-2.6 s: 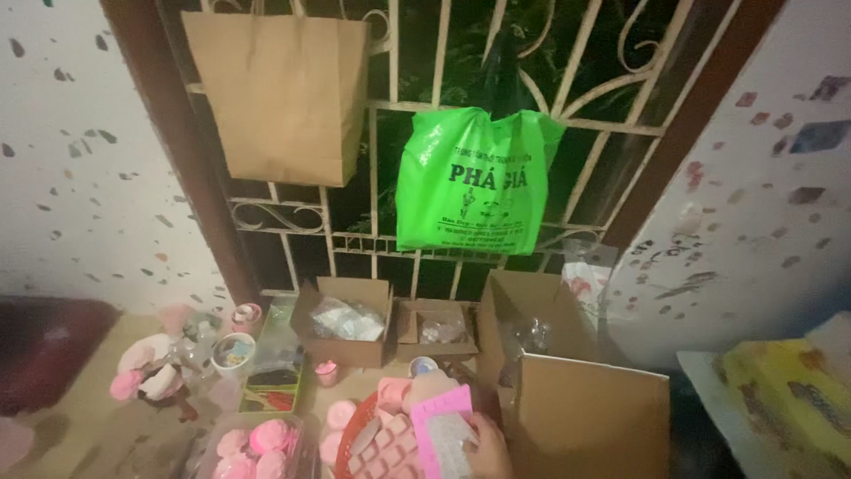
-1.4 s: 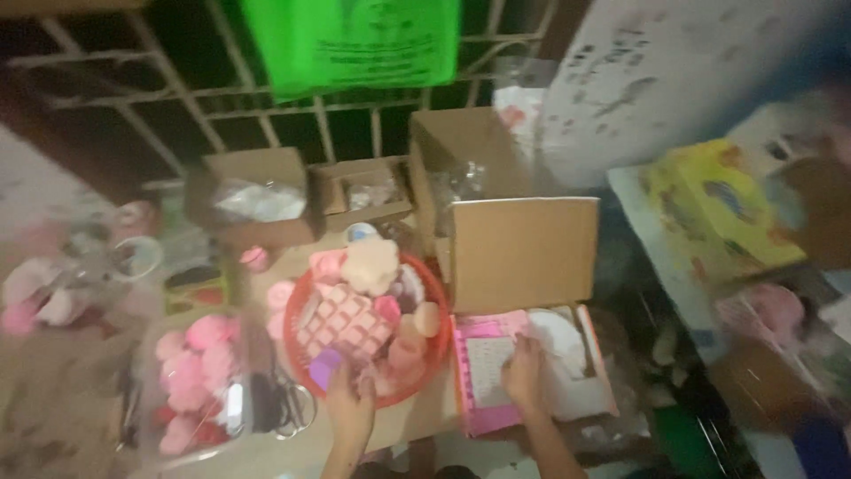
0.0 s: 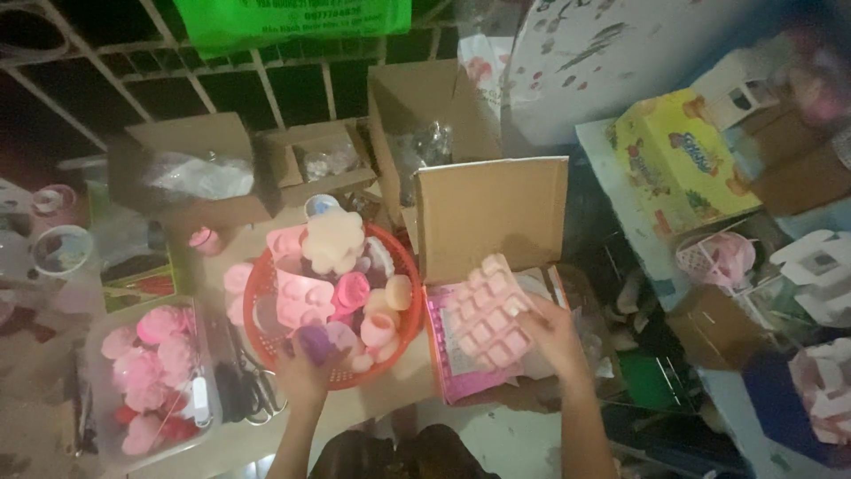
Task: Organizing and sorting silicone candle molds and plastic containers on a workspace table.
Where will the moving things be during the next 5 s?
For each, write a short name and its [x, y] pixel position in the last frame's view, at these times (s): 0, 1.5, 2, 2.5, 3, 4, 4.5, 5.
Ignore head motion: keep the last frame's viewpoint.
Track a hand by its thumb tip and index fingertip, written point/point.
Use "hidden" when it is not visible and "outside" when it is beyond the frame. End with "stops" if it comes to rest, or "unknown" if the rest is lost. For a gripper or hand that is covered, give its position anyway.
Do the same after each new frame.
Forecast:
light pink square-grid silicone mold: [489, 313] [483, 330] [458, 352] [466, 343] [482, 343] stops
cream flower-shaped silicone mold: [334, 241] [334, 241] [334, 241] [334, 241] [334, 241] [316, 259] [268, 455] [297, 386]
pink heart-cavity silicone mold: [303, 298] [303, 298] [303, 298] [303, 298] [303, 298] [303, 298] [293, 310] [328, 274]
long pink multi-cavity silicone mold: [286, 245] [286, 245] [286, 245] [286, 245] [286, 245] [286, 245] [286, 245] [320, 265]
left hand: [345, 351]/[302, 329] [434, 349]/[430, 341] [440, 350]/[433, 337] [416, 343]/[408, 341] [352, 350]/[359, 345] [208, 436]/[239, 407] [242, 478]/[260, 456] unknown
right hand: [517, 316]/[517, 295] [506, 341]/[500, 329] [476, 355]/[477, 338] [484, 351]/[502, 319] [398, 322]/[399, 294] [335, 260]/[329, 254] [268, 303]/[274, 283] [329, 256]/[330, 252]

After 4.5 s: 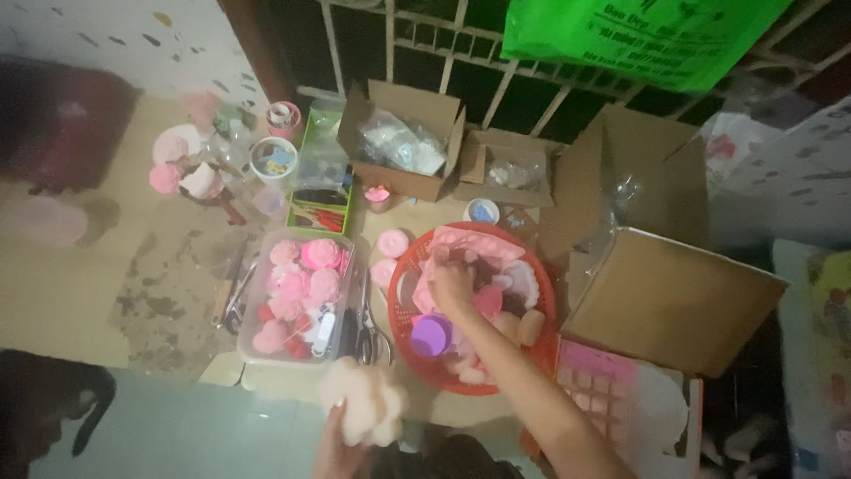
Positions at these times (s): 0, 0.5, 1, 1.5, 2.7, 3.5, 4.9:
light pink square-grid silicone mold: [594, 406] [594, 406] [594, 406] [594, 406] [594, 406] [594, 406] [581, 433]
cream flower-shaped silicone mold: [363, 400] [417, 361] [479, 315] [470, 300] stops
pink heart-cavity silicone mold: [432, 287] [468, 267] [562, 292] [553, 368] [585, 384] [578, 405] [576, 379]
long pink multi-cavity silicone mold: [479, 245] [479, 262] [581, 290] [595, 372] hidden hidden hidden
translucent white plastic sheet: [674, 474] [674, 474] [674, 474] [674, 474] [674, 474] [674, 474] [663, 445]
right hand: [428, 277]/[441, 262] [485, 256]/[487, 252] [603, 302]/[602, 294] [597, 377]/[605, 371] [562, 421]/[588, 396] [649, 448]/[651, 445] [658, 456]/[679, 460]

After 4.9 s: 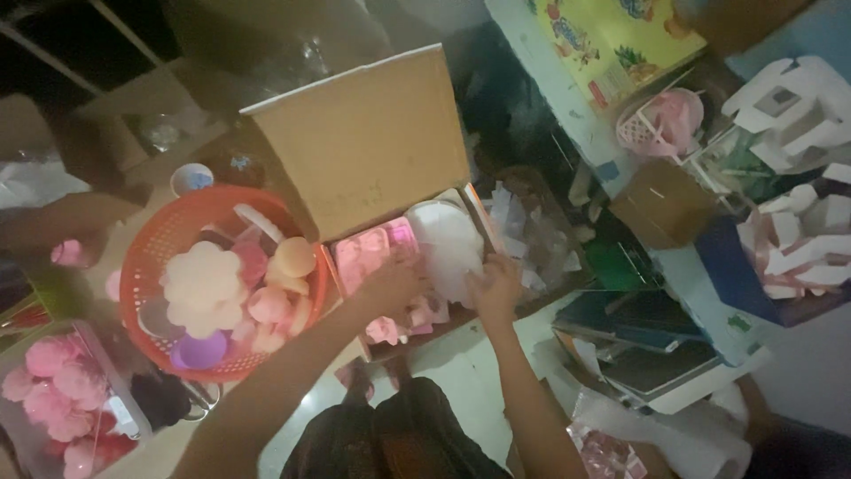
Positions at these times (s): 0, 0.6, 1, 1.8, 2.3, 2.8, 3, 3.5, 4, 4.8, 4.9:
bright pink flat mold with translucent white mold: [400, 236] [381, 245] [378, 250] [378, 246] [374, 245] [376, 243] [375, 244] [381, 239] [376, 237] [396, 250] [396, 250]
light pink square-grid silicone mold: [415, 306] [394, 313] [392, 318] [390, 316] [386, 315] [387, 315] [387, 315] [394, 312] [392, 310] [411, 305] [419, 301]
pink heart-cavity silicone mold: [367, 273] [359, 270] [356, 269] [353, 275] [348, 276] [349, 274] [345, 274] [350, 270] [348, 269] [370, 305] [370, 305]
translucent white plastic sheet: [459, 270] [467, 270] [472, 254] [430, 259] [417, 265] hidden hidden hidden hidden hidden hidden
round translucent white mold: hidden hidden hidden hidden [434, 227] [426, 270] [422, 272] [402, 286] stops
small round hot pink mold: hidden hidden [449, 290] [449, 290] [449, 290] [453, 290] [454, 290] [458, 289] [493, 252] [252, 388] [240, 411]
left hand: [404, 317]/[421, 291] [362, 356]/[401, 290] [358, 360]/[397, 295] [370, 353]/[396, 292] [373, 350]/[394, 291] [363, 352]/[394, 290] [366, 352]/[395, 290] [374, 347]/[400, 288] [377, 344]/[398, 282] [243, 394]/[246, 384] [233, 419]/[236, 412]
right hand: [468, 279]/[484, 269] [489, 267]/[497, 258] [486, 260]/[500, 250] [468, 299]/[465, 265] [442, 237]/[451, 206] [449, 299]/[454, 292] [452, 298]/[456, 290] [480, 291]/[483, 299] [508, 262]/[504, 267] [403, 290]/[399, 275] [415, 282]/[412, 277]

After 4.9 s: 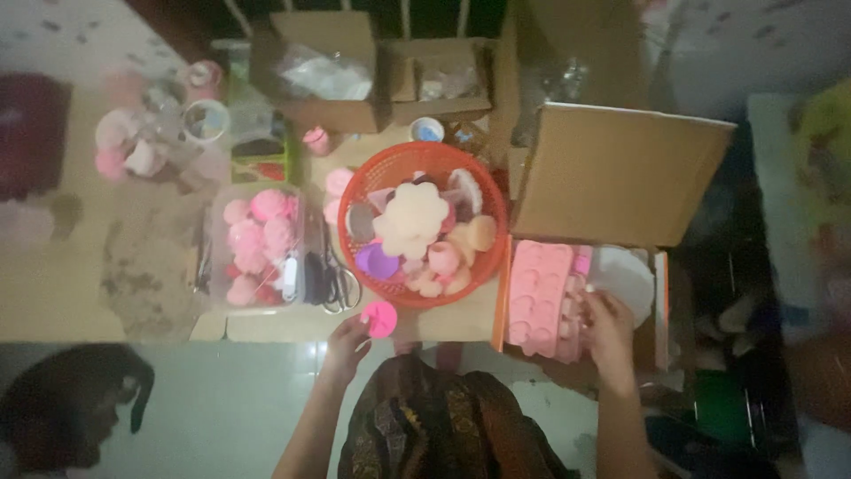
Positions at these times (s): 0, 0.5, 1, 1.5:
light pink square-grid silicone mold: [574, 317] [565, 314] [543, 292] hidden
pink heart-cavity silicone mold: [540, 297] [538, 294] [533, 281] [674, 302]
left hand: [367, 321]/[367, 317] [371, 310]/[367, 306] [496, 327]/[496, 321] [491, 284]/[495, 288]
right hand: [584, 299]/[580, 292] [579, 303]/[596, 303] [529, 310]/[564, 300] [676, 305]/[693, 276]

